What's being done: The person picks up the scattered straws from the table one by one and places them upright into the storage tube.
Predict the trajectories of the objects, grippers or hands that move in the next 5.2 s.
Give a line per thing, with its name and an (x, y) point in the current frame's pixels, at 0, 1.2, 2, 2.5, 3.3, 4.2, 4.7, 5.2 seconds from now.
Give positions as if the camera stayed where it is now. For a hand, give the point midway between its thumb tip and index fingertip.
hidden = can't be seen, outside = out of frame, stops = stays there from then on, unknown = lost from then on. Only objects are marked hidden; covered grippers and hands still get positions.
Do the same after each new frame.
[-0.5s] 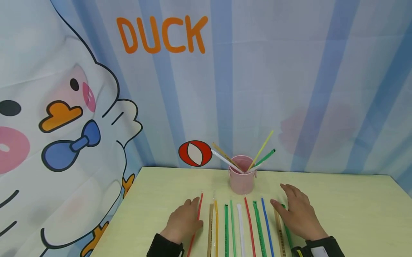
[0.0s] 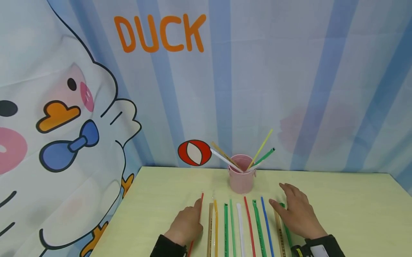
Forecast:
red straw in clear wrapper: (196, 228) (191, 208) (204, 156) (215, 156) (223, 161) stops
left hand: (201, 207) (194, 197) (205, 156) (214, 155) (224, 161) (216, 170) (210, 181) unknown

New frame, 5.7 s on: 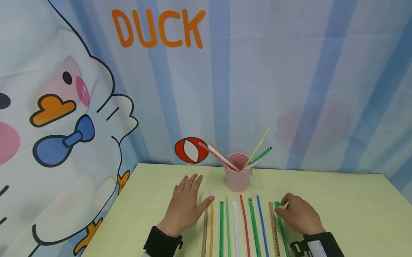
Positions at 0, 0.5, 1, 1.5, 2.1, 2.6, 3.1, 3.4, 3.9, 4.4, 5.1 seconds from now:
green paper-wrapped straw: (283, 233) (284, 232) (287, 227) (284, 213) (280, 175) (265, 157) (249, 164) (246, 167) stops
right hand: (273, 202) (275, 213) (277, 209) (282, 190) (281, 166) (266, 154) (249, 161) (246, 164) (242, 168) (252, 173) (263, 187)

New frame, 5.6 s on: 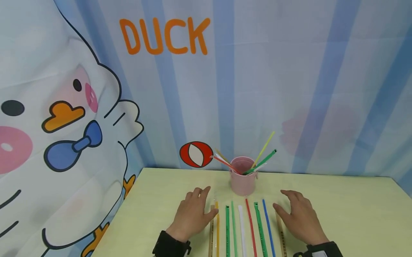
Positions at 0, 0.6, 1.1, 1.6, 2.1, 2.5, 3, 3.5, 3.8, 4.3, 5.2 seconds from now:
brown paper-wrapped straw: (211, 235) (211, 240) (204, 241) (198, 223) (208, 202) (227, 180) (228, 166) (223, 162) (225, 164) stops
left hand: (213, 194) (213, 214) (209, 214) (202, 208) (209, 189) (221, 173) (223, 160) (221, 157) (223, 160) (225, 161) (219, 167)

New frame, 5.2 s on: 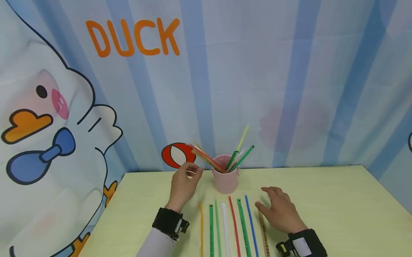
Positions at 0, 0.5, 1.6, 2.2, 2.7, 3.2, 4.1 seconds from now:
brown paper-wrapped straw: (264, 232) (264, 232) (264, 232) (264, 229) (266, 227) (266, 220) (261, 184)
left hand: (201, 166) (201, 178) (208, 191) stops
right hand: (255, 190) (254, 190) (252, 191) (258, 211) (258, 212) (258, 203) (261, 162)

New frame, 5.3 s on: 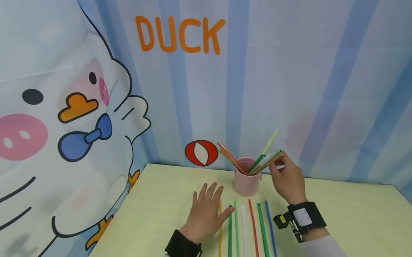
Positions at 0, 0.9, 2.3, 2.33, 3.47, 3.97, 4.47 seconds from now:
yellow straw in clear wrapper: (220, 234) (220, 234) (220, 234) (220, 234) (217, 232) (213, 220) (211, 196)
left hand: (226, 192) (225, 191) (222, 209) (222, 210) (220, 216) (215, 194) (206, 175)
right hand: (266, 160) (267, 171) (275, 195) (275, 195) unknown

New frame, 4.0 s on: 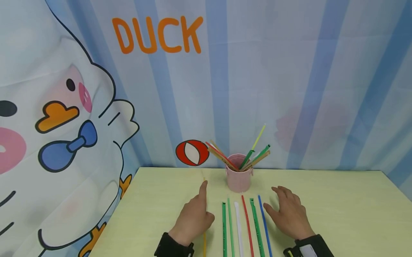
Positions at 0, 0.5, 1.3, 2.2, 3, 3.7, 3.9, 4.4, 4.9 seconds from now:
yellow straw in clear wrapper: (205, 218) (201, 194) (197, 159) (218, 160) (222, 163) stops
left hand: (207, 192) (196, 174) (201, 155) (217, 156) (221, 170) (217, 189) stops
right hand: (264, 191) (266, 190) (267, 189) (266, 189) (266, 190) (264, 191) (263, 194) (261, 209) (261, 218)

